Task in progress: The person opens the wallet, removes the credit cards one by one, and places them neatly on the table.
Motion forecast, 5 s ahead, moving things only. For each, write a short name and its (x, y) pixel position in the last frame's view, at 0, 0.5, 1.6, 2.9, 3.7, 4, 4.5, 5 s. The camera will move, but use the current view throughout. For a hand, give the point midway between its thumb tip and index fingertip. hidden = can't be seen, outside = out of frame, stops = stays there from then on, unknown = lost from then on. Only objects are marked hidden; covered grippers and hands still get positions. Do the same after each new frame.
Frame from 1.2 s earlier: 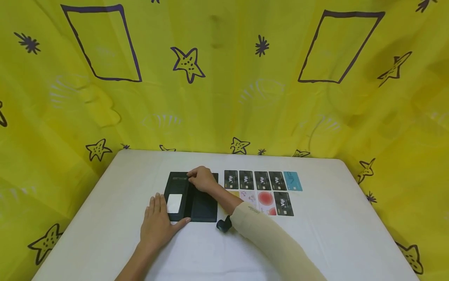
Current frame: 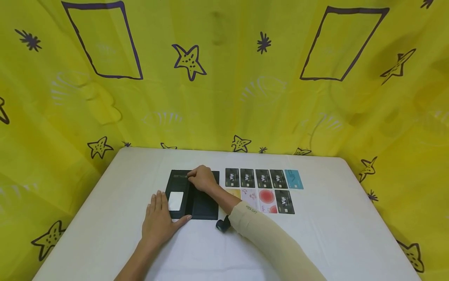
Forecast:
black VIP card: (180, 177) (180, 177) (179, 174) (182, 167) (186, 174) (186, 180) (196, 187) (209, 195)
right hand: (191, 177) (190, 178) (192, 173) (192, 161) (194, 163) (194, 169) (205, 176) (218, 184)

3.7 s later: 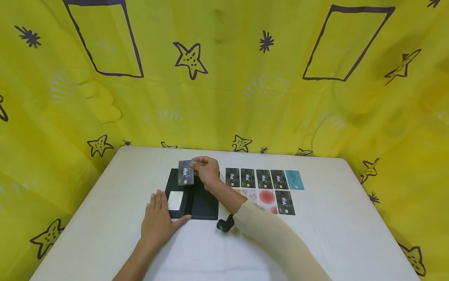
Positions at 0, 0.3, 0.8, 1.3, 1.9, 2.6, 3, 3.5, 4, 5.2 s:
black VIP card: (186, 173) (186, 179) (196, 187) (209, 195) (225, 201) (248, 206) (260, 209) (276, 209) (294, 209) (308, 208)
right hand: (194, 162) (195, 169) (205, 176) (218, 184) (233, 190) (257, 195) (268, 197) (284, 199) (301, 199) (318, 198)

